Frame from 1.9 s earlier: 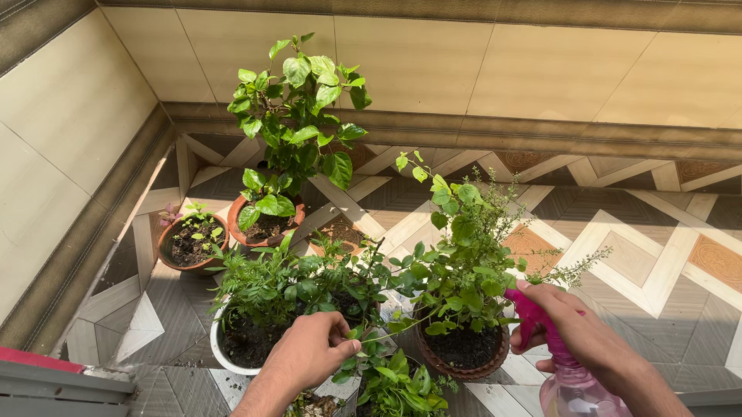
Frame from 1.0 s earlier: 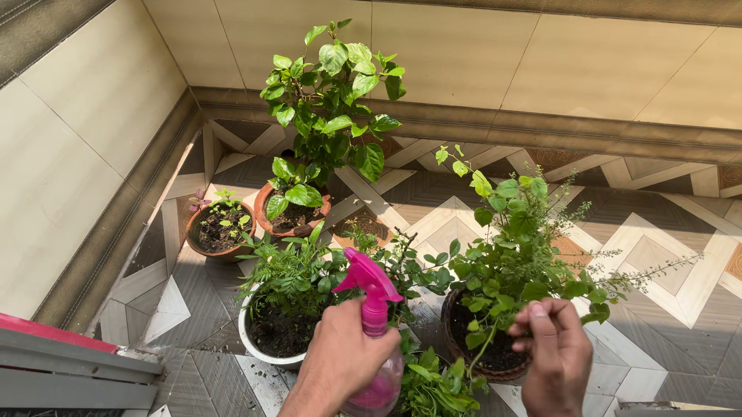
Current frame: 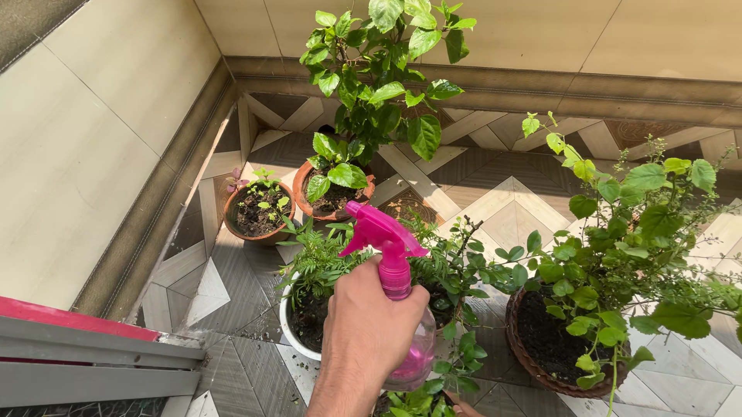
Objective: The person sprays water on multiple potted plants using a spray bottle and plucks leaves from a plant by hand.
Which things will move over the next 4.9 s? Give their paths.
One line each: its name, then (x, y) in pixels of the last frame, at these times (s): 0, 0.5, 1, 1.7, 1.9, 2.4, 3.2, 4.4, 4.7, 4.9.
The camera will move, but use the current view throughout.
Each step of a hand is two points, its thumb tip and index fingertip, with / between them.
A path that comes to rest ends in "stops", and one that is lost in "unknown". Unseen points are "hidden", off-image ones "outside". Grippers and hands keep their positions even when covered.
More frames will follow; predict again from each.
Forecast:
pink spray bottle: (398, 299) (393, 299) (393, 303) (392, 304) (389, 302) (370, 300) (674, 293) outside outside outside
bushy round-leaved plant in brown pot: (597, 278) (597, 278) (595, 275) (582, 321) (526, 341) (532, 349) (582, 415) stops
small leafy plant in dark pot: (420, 405) outside stops
left hand: (419, 288)/(401, 287) (418, 283)/(392, 289) (415, 289)/(392, 292) (412, 296)/(390, 293) (407, 295)/(387, 296) (388, 296)/(369, 295) (632, 362)/(579, 344) outside/(604, 319) (561, 376)/(533, 332) (481, 324)/(465, 313)
right hand: (522, 392)/(536, 392) (584, 375)/(611, 359) (590, 367)/(582, 366) (526, 381)/(538, 379) (524, 387)/(536, 386) (538, 401)/(545, 399) (690, 416)/(669, 198) outside outside/(673, 306) (703, 304)/(656, 336)

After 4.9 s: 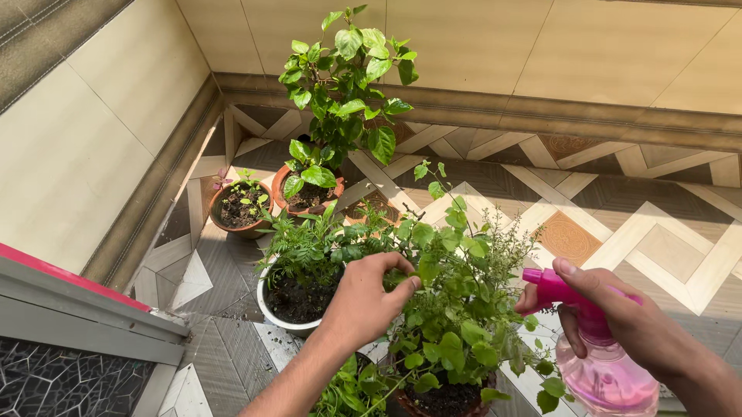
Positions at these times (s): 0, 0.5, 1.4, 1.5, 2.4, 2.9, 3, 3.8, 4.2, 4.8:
pink spray bottle: (599, 345) (618, 354) (673, 368) (671, 371) (652, 381) (604, 364) (600, 364) (592, 350) (644, 360) (659, 343)
left hand: (413, 284)/(406, 278) (367, 289)/(361, 284) (367, 289)/(359, 281) (373, 288)/(365, 281) (382, 306)/(360, 295) (380, 301)/(375, 291) (381, 304)/(376, 293) (399, 315)/(391, 300) (394, 293)/(384, 289) (392, 302)/(375, 293)
right hand: (561, 273)/(538, 299) (563, 287)/(553, 315) (597, 283)/(588, 308) (589, 289)/(585, 320) (559, 290)/(571, 332) (530, 325)/(504, 310) (523, 307)/(525, 332) (514, 296)/(531, 331) (576, 280)/(565, 302) (571, 276)/(583, 305)

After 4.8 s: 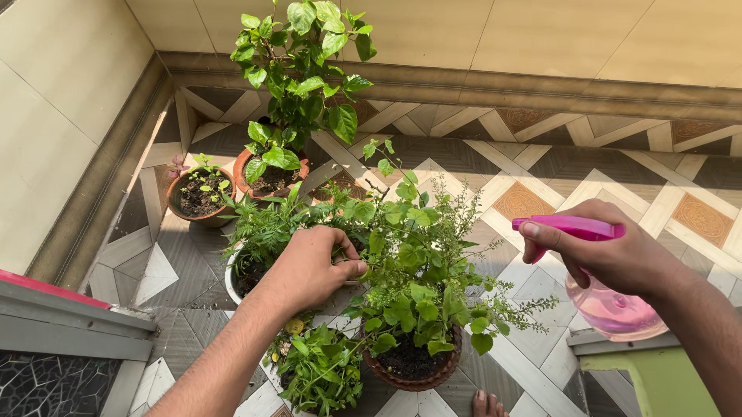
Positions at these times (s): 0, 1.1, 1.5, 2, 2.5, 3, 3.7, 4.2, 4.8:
pink spray bottle: (603, 280) (571, 286) (565, 288) (618, 287) (611, 283) (580, 282) (575, 281) (610, 285) (597, 281)
left hand: (364, 269)/(348, 263) (373, 242)/(383, 246) (358, 255)/(354, 252) (327, 257)/(328, 245) (315, 257)/(331, 250) (350, 253)/(347, 248) (378, 276)/(350, 274) (330, 264)/(342, 258) (349, 274)/(342, 265)
right hand: (526, 228)/(538, 255) (489, 241)/(506, 251) (488, 242)/(498, 269) (554, 231)/(556, 263) (545, 228)/(549, 257) (512, 229)/(519, 270) (505, 232)/(510, 258) (542, 232)/(548, 267) (537, 225)/(537, 256)

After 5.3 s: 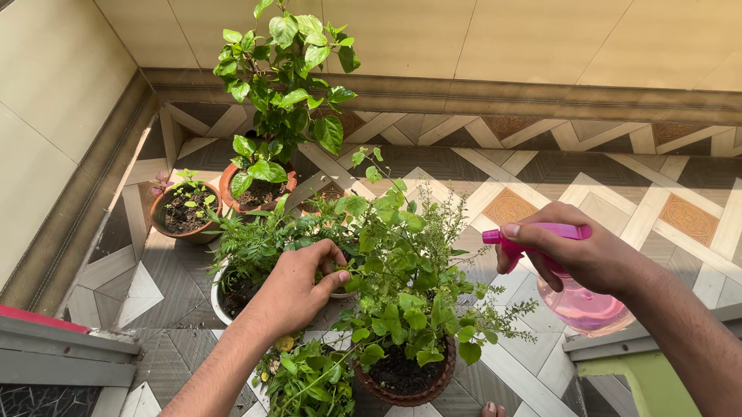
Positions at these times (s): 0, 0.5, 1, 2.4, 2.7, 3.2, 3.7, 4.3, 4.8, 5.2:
pink spray bottle: (568, 280) (556, 326) (552, 311) (553, 303) (552, 307) (550, 303) (548, 306) (559, 305) (587, 306) (579, 301)
left hand: (348, 275)/(341, 268) (348, 270)/(325, 274) (340, 277)/(332, 272) (365, 284)/(350, 280) (356, 285)/(356, 281) (356, 286)/(348, 287) (369, 280)/(350, 288) (327, 265)/(333, 262) (337, 280)/(314, 276) (339, 269)/(335, 267)
right hand: (514, 232)/(511, 270) (506, 254)/(491, 289) (513, 246)/(496, 284) (504, 250)/(503, 268) (501, 249)/(497, 271) (507, 247)/(498, 272) (497, 253)/(491, 269) (511, 249)/(505, 275) (541, 232)/(523, 266) (535, 235)/(518, 269)

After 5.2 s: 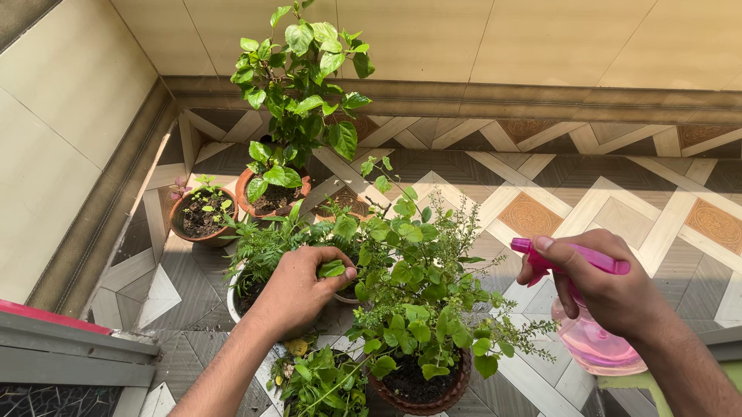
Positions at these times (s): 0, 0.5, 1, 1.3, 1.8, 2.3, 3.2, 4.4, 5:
pink spray bottle: (594, 310) (589, 311) (580, 304) (576, 307) (571, 315) (570, 317) (573, 308) (577, 312) (573, 316)
left hand: (352, 276)/(347, 274) (363, 281)/(367, 255) (392, 268)/(368, 229) (414, 243)/(412, 221) (351, 269)/(353, 264) (355, 256)/(357, 260) (376, 289)/(349, 253) (349, 378)/(342, 359) (371, 269)/(373, 255)
right hand: (548, 244)/(531, 277) (535, 246)/(528, 279) (523, 244)/(517, 271) (518, 245)/(511, 266) (515, 254)/(508, 268) (511, 262)/(514, 268) (529, 247)/(517, 278) (527, 254)/(519, 279) (531, 262)/(523, 267)

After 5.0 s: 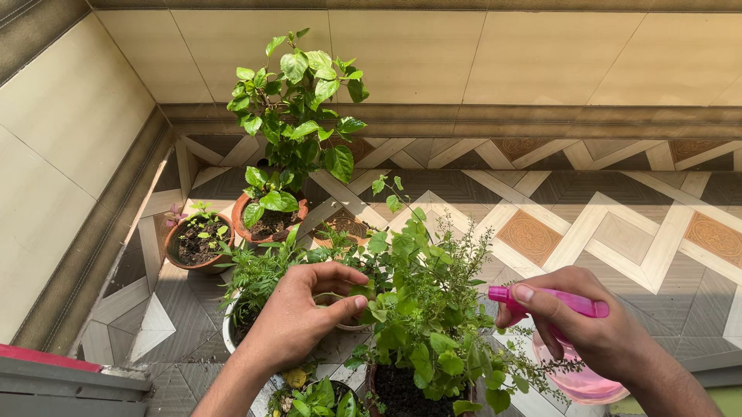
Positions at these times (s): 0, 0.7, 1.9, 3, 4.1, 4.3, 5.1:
pink spray bottle: (574, 347) (572, 349) (574, 342) (585, 346) (577, 330) (579, 330) (560, 347)
left hand: (364, 302)/(366, 286) (367, 310)/(362, 300) (438, 364)/(416, 350) (336, 297)/(336, 294) (382, 353)/(379, 339) (372, 326)/(361, 322) (377, 313)/(380, 319)
right hand: (528, 291)/(521, 295) (509, 293)/(516, 322) (532, 290)/(516, 311) (519, 286)/(528, 318) (514, 302)/(519, 296) (522, 292)/(528, 276) (493, 302)/(493, 317)

